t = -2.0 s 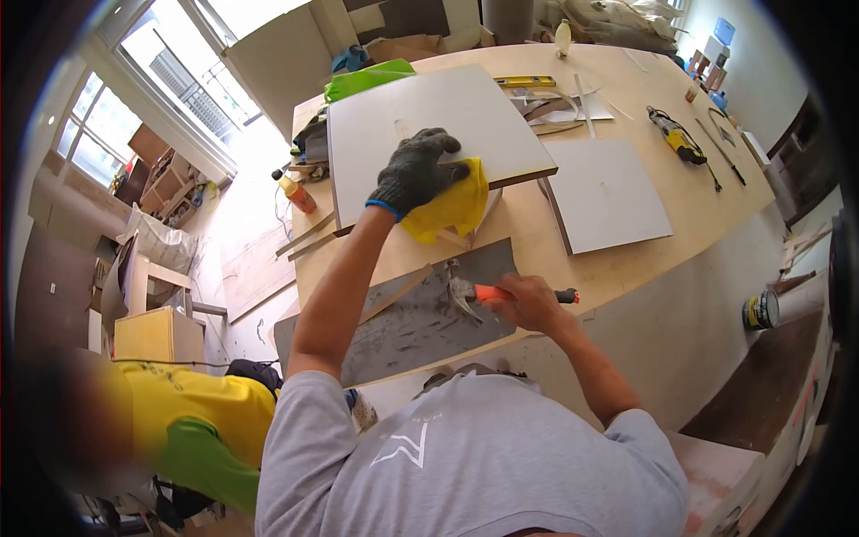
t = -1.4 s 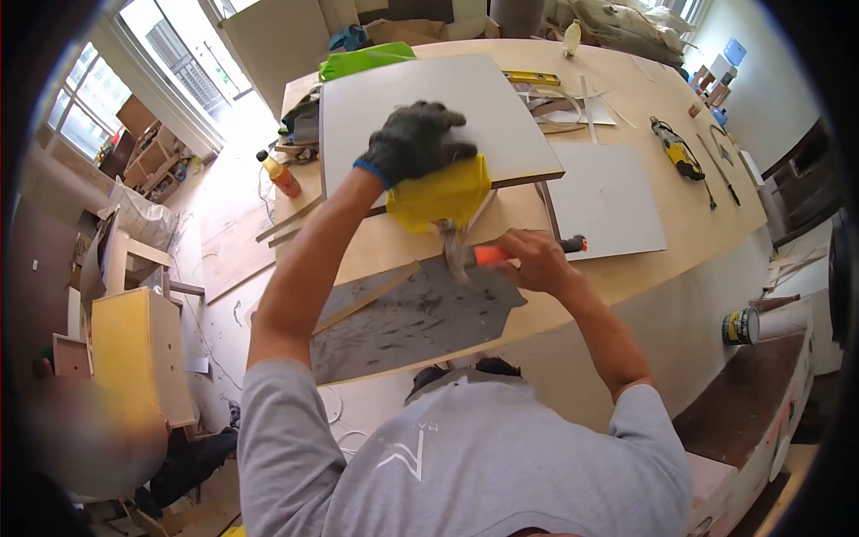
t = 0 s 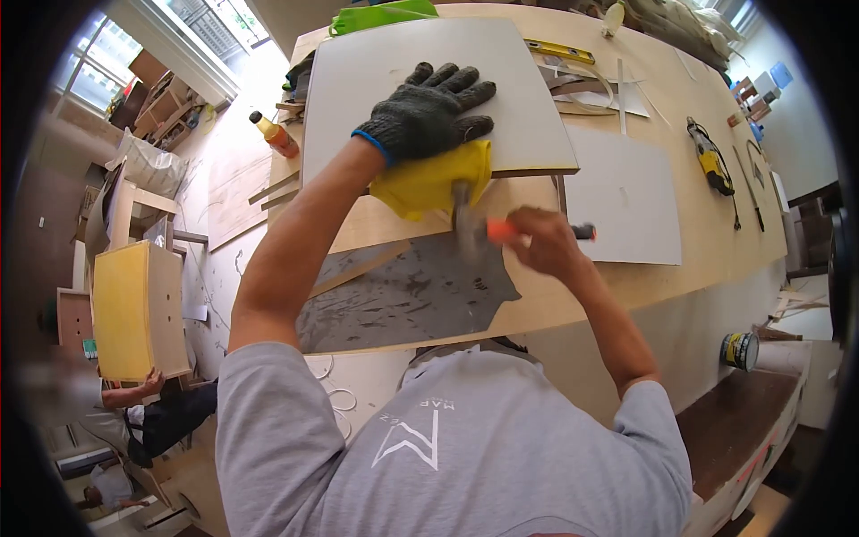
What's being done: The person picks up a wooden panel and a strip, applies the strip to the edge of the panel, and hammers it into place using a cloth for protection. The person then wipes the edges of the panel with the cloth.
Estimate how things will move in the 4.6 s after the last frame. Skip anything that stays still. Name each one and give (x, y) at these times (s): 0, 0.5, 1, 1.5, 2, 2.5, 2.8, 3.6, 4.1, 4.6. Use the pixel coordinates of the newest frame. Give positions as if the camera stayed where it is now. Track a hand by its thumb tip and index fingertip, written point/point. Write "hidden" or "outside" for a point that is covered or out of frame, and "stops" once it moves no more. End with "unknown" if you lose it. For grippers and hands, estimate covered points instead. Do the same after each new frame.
claw hammer with orange and black handle: (505, 230) (485, 231) (512, 251) (525, 248) (539, 245) (517, 222) (551, 213) (573, 232) (593, 221) (596, 195)
yellow cloth: (433, 182) (435, 182) (441, 177) (444, 175) (479, 175) (477, 177) (476, 173) (527, 165) stops
large white wooden panel with brown edging: (427, 102) (429, 100) (443, 93) (444, 89) (446, 95) (448, 96) (448, 92) (472, 89) (478, 85) (482, 82)
right hand: (499, 241)/(518, 230) (486, 243)/(495, 230) (506, 261)/(528, 244) (514, 262)/(537, 248) (532, 252)/(552, 238) (509, 231)/(527, 219) (540, 230)/(560, 221) (565, 247)/(585, 234) (586, 225)/(606, 213) (591, 213)/(605, 203)

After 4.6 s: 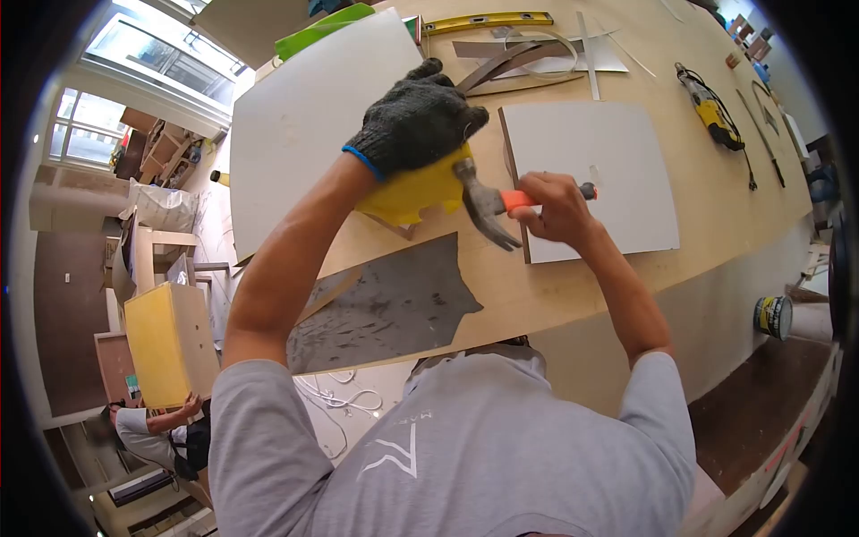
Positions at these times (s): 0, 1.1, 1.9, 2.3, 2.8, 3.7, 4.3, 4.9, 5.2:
claw hammer with orange and black handle: (517, 200) (498, 202) (494, 235) (480, 241) (476, 239) (440, 242) (527, 185) (482, 196) (530, 221)
yellow cloth: (419, 188) (422, 179) (426, 178) (430, 175) (422, 172) (407, 174) (375, 218) stops
large white wooden panel with brown edging: (338, 121) (333, 119) (333, 119) (330, 120) (322, 126) (320, 127) (341, 115) (347, 130) (360, 133)
left hand: (469, 122)/(458, 126) (472, 114)/(460, 118) (470, 115)/(460, 116) (474, 111)/(465, 113) (466, 105)/(465, 98) (443, 112)/(448, 88) (322, 67)/(299, 53) (322, 74)/(298, 61) (280, 87)/(262, 80)
right hand: (507, 227)/(535, 206) (481, 219)/(511, 206) (478, 236)/(507, 216) (463, 261)/(493, 228) (457, 258)/(491, 230) (426, 242)/(448, 222) (499, 182)/(491, 176) (454, 187)/(448, 181) (508, 214)/(503, 193)

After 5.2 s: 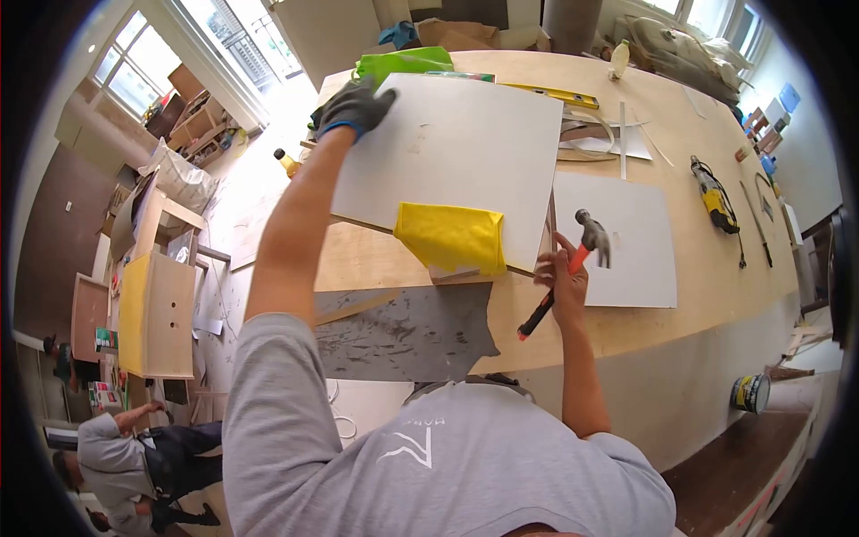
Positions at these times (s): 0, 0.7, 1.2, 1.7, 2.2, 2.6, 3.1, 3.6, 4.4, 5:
claw hammer with orange and black handle: (576, 259) (605, 224) (554, 308) (509, 294) (539, 289) (518, 284) (480, 303) (514, 303) (536, 286) (523, 270)
yellow cloth: (452, 238) (452, 238) (481, 242) (465, 249) (461, 248) stops
left hand: (393, 93)/(372, 81) (340, 172)/(328, 179) (476, 231)/(491, 185) (514, 201)/(524, 161) (514, 198)/(525, 158) unknown
right hand: (562, 250)/(556, 235) (593, 205)/(580, 199) (533, 311)/(533, 305) (493, 309)/(512, 292) (528, 288)/(545, 280) (507, 288)/(512, 287) (470, 290)/(474, 287) (500, 281)/(502, 280) (520, 270)/(519, 265) (499, 275)/(501, 270)

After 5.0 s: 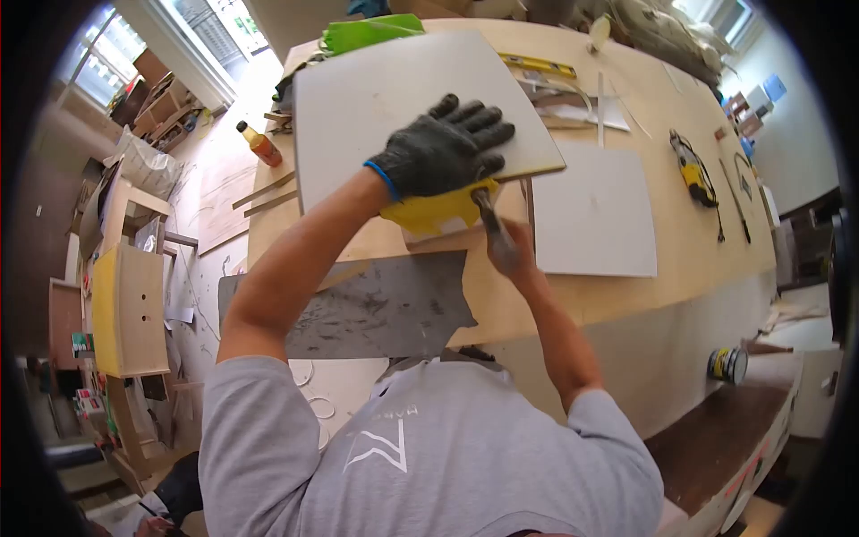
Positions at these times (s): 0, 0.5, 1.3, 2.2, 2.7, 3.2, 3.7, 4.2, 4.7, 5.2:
claw hammer with orange and black handle: (502, 236) (436, 295) (455, 235) (490, 223) (494, 267) (380, 280) (369, 267) (377, 248) (416, 288) (403, 328)
yellow cloth: (438, 207) (397, 216) (391, 210) (401, 207) (377, 212) (331, 221) stops
large white wooden panel with brown edging: (416, 114) (403, 115) (403, 110) (408, 111) (404, 109) (390, 114) (387, 119) (401, 116) (408, 118) (408, 118)
left hand: (493, 160)/(506, 123) (456, 160)/(468, 123) (458, 162)/(469, 122) (452, 156)/(469, 122) (433, 159)/(449, 124) (342, 127)/(313, 88) (325, 156)/(336, 177) (324, 157)/(338, 173) (282, 186)/(319, 185) (388, 316)/(388, 312)
right hand: (476, 241)/(478, 236) (424, 273)/(432, 269) (441, 230)/(452, 231) (477, 218)/(483, 219) (478, 259)/(483, 264) (377, 260)/(392, 266) (374, 258)/(366, 252) (376, 242)/(383, 241) (410, 286)/(414, 279) (400, 332)/(411, 326)

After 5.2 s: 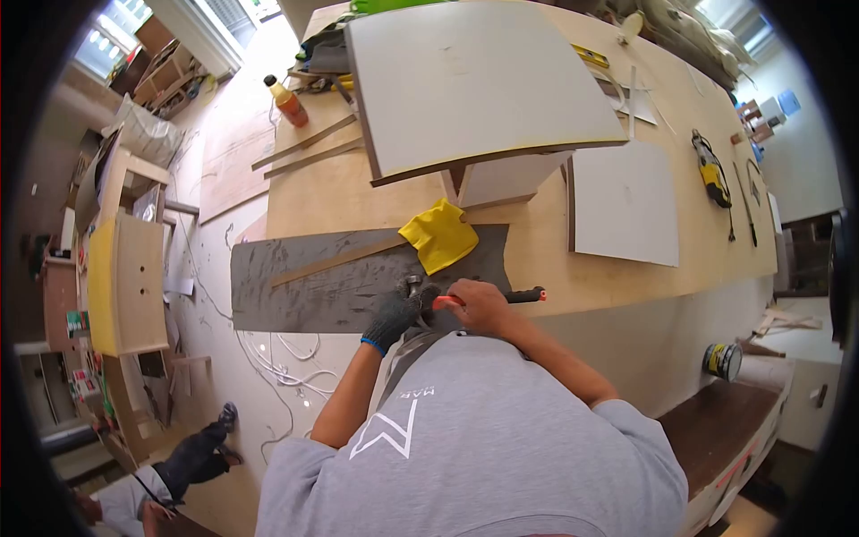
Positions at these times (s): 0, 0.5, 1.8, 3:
claw hammer with orange and black handle: (454, 301) (418, 289) (427, 286) (427, 286)
yellow cloth: (439, 235) (430, 236) (391, 147) (472, 136)
left hand: (432, 288)/(429, 284) (395, 276)/(383, 274) (374, 114)/(395, 122) (394, 124)/(400, 136)
right hand: (446, 305)/(455, 300) (455, 254)/(455, 247) (396, 187)/(385, 174) (466, 175)/(450, 163)

